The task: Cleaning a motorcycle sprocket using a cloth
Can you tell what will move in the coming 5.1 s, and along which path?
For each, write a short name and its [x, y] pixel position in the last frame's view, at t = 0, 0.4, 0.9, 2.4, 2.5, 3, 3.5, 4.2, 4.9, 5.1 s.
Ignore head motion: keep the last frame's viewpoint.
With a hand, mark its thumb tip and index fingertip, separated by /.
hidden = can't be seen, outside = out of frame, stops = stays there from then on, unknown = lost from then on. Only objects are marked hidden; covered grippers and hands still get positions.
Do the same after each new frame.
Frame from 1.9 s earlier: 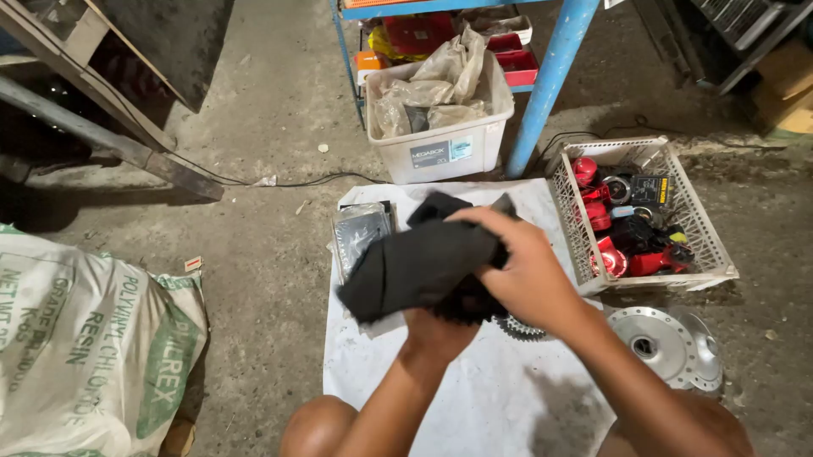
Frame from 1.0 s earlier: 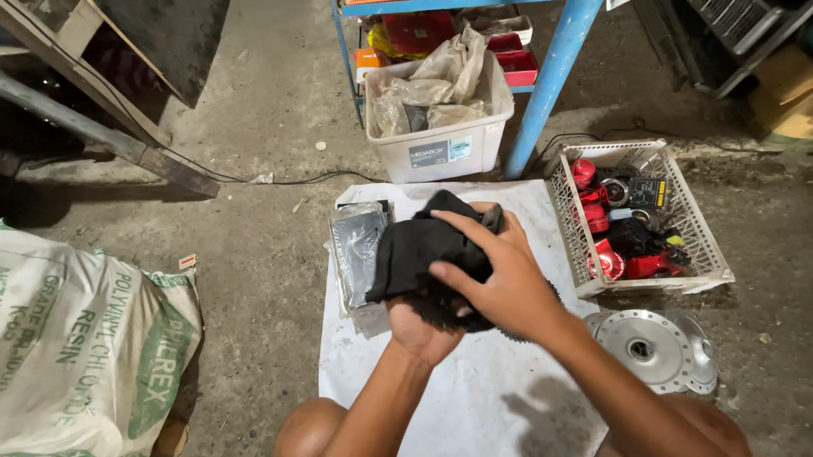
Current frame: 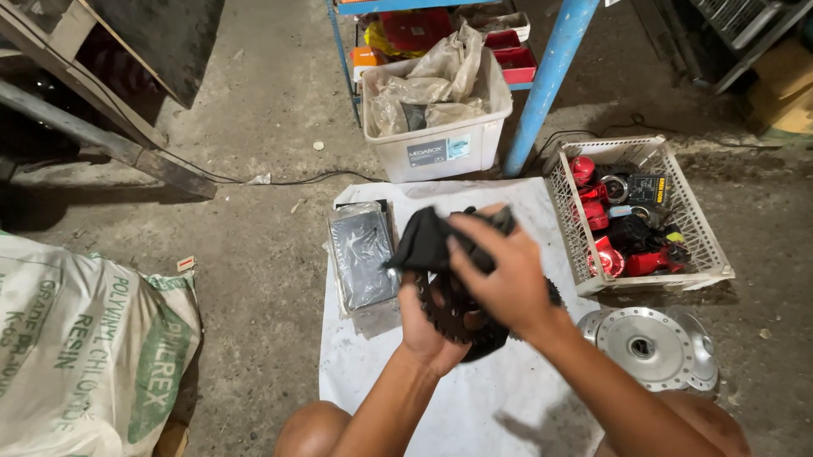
large black sprocket: [457, 294] [426, 256] [443, 274] [447, 268] [469, 277] [450, 281] [436, 273] [461, 291] [437, 281] [450, 293]
black cloth: [442, 240] [400, 298] [459, 230] [484, 196] [474, 198] [445, 232] [427, 245] [445, 237] [443, 229] [431, 237]
left hand: [417, 242]/[463, 263] [376, 231]/[431, 235] [384, 228]/[449, 221] [386, 231]/[443, 227] [414, 236]/[471, 238] [402, 244]/[452, 253] [386, 241]/[446, 227] [419, 249]/[472, 254] [380, 233]/[445, 221] [405, 245]/[467, 242]
right hand: [453, 243]/[449, 220] [414, 309]/[405, 287] [464, 244]/[457, 222] [508, 222]/[539, 178] [505, 234]/[537, 187] [449, 259]/[465, 213] [427, 281]/[431, 248] [448, 260]/[443, 226] [451, 265]/[438, 235] [434, 267]/[429, 239]

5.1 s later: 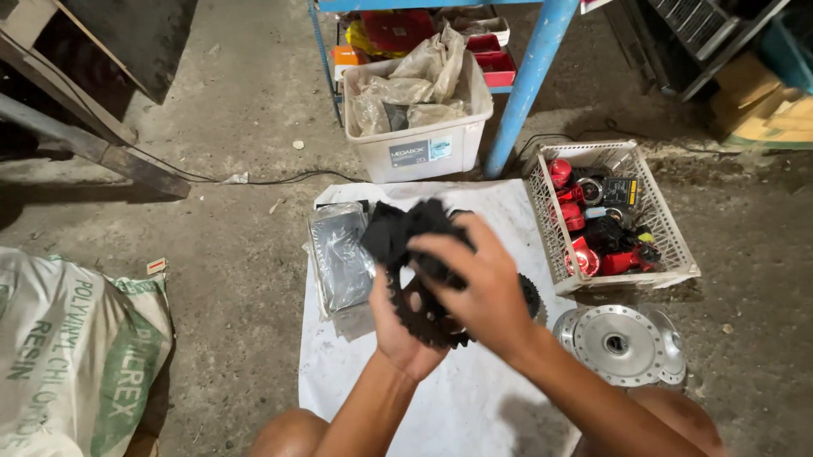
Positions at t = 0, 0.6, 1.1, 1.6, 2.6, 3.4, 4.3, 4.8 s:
large black sprocket: [432, 294] [403, 274] [438, 259] [443, 290] [447, 287] [385, 261] [443, 291] [394, 254]
black cloth: [413, 237] [426, 227] [400, 270] [451, 231] [468, 227] [428, 258] [450, 242] [387, 279]
left hand: [386, 246]/[448, 242] [342, 222]/[412, 204] [399, 256]/[451, 261] [401, 239]/[446, 258] [401, 241]/[460, 237] [319, 247]/[378, 211] [393, 236]/[414, 312] [383, 238]/[403, 241]
right hand: [416, 268]/[410, 240] [435, 274]/[421, 248] [411, 322]/[375, 304] [449, 251]/[440, 213] [469, 245]/[454, 206] [446, 307]/[444, 269] [460, 250]/[455, 212] [380, 323]/[393, 257]

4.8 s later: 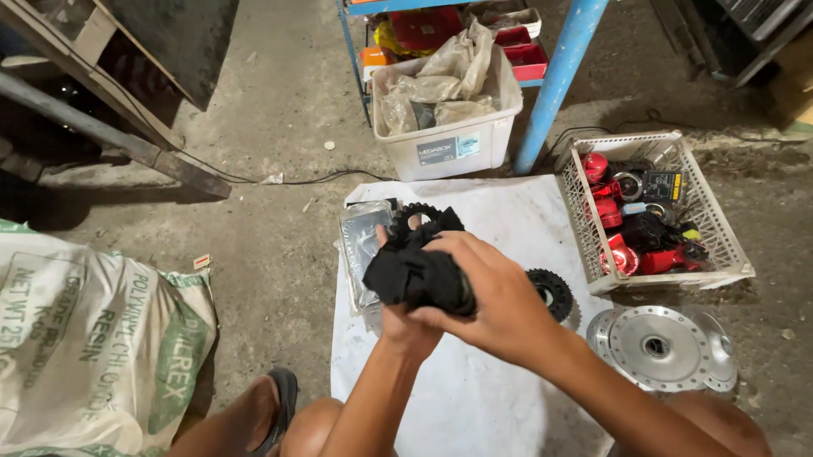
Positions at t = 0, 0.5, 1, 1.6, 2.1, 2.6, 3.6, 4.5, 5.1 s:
large black sprocket: [426, 248] [506, 217] [438, 225] [429, 223] [431, 233] stops
black cloth: [419, 273] [546, 191] [521, 197] [511, 210] [507, 225] [509, 236] [514, 226] stops
left hand: [415, 232]/[435, 235] [405, 235]/[446, 210] [345, 246]/[428, 198] [369, 224]/[416, 202] [375, 229]/[426, 194] [378, 228]/[431, 196] [390, 234]/[429, 198] stops
right hand: [412, 316]/[425, 251] [575, 176]/[544, 185] [503, 197]/[512, 179] [539, 192]/[512, 196] [498, 243]/[501, 235] [502, 265]/[503, 238] [502, 249]/[506, 221] [508, 258]/[512, 226] [499, 282]/[502, 220]

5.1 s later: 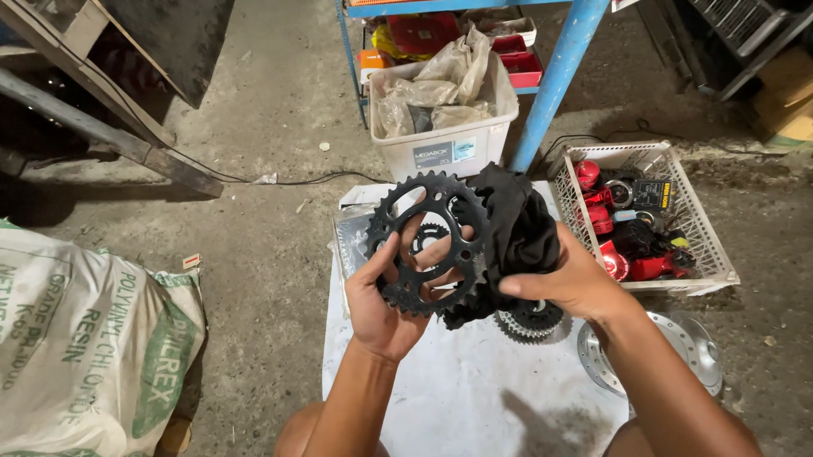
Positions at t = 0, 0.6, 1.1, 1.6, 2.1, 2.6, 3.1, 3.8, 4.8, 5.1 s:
left hand: [391, 237]/[426, 204] [396, 239]/[432, 212] [403, 242]/[431, 217] [405, 242]/[434, 219] [404, 241]/[435, 216] [405, 241]/[435, 219] [401, 238]/[428, 214] stops
right hand: [495, 290]/[498, 228] [498, 266]/[497, 237] [516, 265]/[518, 234] [506, 269]/[510, 235] [503, 261]/[508, 231] [502, 259]/[504, 231] [486, 257]/[492, 242] [487, 270]/[492, 241] [483, 260]/[487, 233] [487, 266]/[489, 234]

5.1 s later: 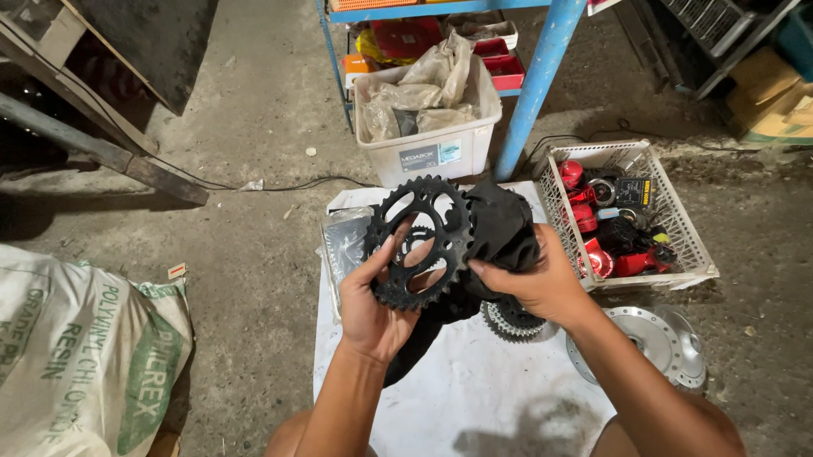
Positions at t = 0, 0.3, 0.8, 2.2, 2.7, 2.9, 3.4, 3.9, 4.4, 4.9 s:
large black sprocket: [418, 242] [418, 241] [414, 241] [418, 242] [415, 241] [407, 238] [401, 235] [401, 236] [407, 238] [398, 232]
black cloth: [498, 239] [498, 239] [496, 239] [495, 239] [489, 238] [483, 239] [478, 241] [480, 238] [480, 237] [483, 243]
left hand: [389, 242]/[414, 217] [388, 241]/[415, 216] [388, 242]/[410, 214] [396, 244]/[415, 220] [393, 243]/[417, 217] [385, 240]/[406, 217] [382, 236]/[396, 212] [385, 242]/[395, 217] [390, 243]/[402, 218] [381, 240]/[393, 213]
right hand: [470, 269]/[471, 237] [469, 258]/[471, 232] [472, 254]/[472, 230] [471, 253]/[471, 235] [468, 260]/[469, 234] [460, 247]/[462, 240] [445, 252]/[452, 245] [446, 256]/[454, 239] [436, 270]/[445, 247] [469, 241]/[479, 226]

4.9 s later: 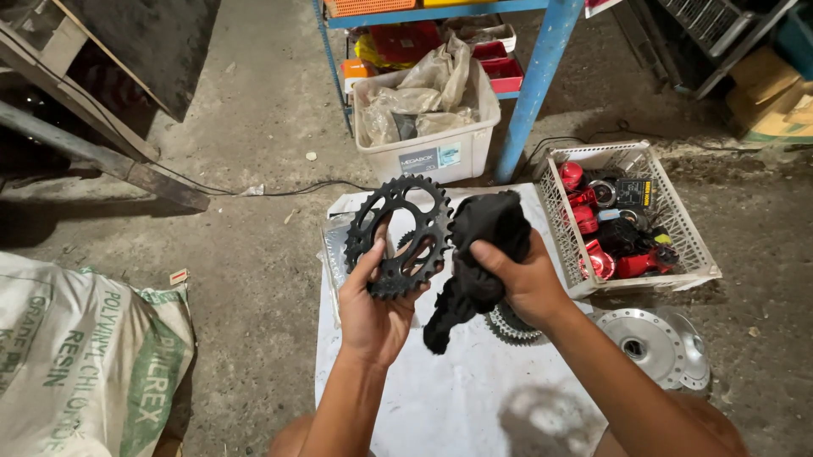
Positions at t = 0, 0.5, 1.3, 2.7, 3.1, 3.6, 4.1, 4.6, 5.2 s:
large black sprocket: [398, 236] [400, 237] [408, 242] [404, 234] [395, 235] [396, 238] [422, 237] [405, 260] [391, 260]
black cloth: [483, 246] [483, 239] [486, 242] [493, 239] [494, 234] [495, 233] [520, 225] [516, 234] [495, 237]
left hand: [381, 244]/[392, 217] [383, 245]/[392, 222] [394, 248]/[405, 228] [398, 242]/[403, 254] [404, 251]/[424, 228] [400, 252]/[420, 229] [384, 259]/[393, 211] [359, 266]/[370, 252] [340, 270]/[355, 260]
right hand: [468, 244]/[479, 229] [450, 250]/[464, 232] [451, 271]/[460, 242] [467, 237]/[474, 236] [466, 230]/[472, 227] [462, 237]/[466, 234] [498, 216]/[502, 204] [481, 245]/[485, 234] [471, 246]/[487, 233]

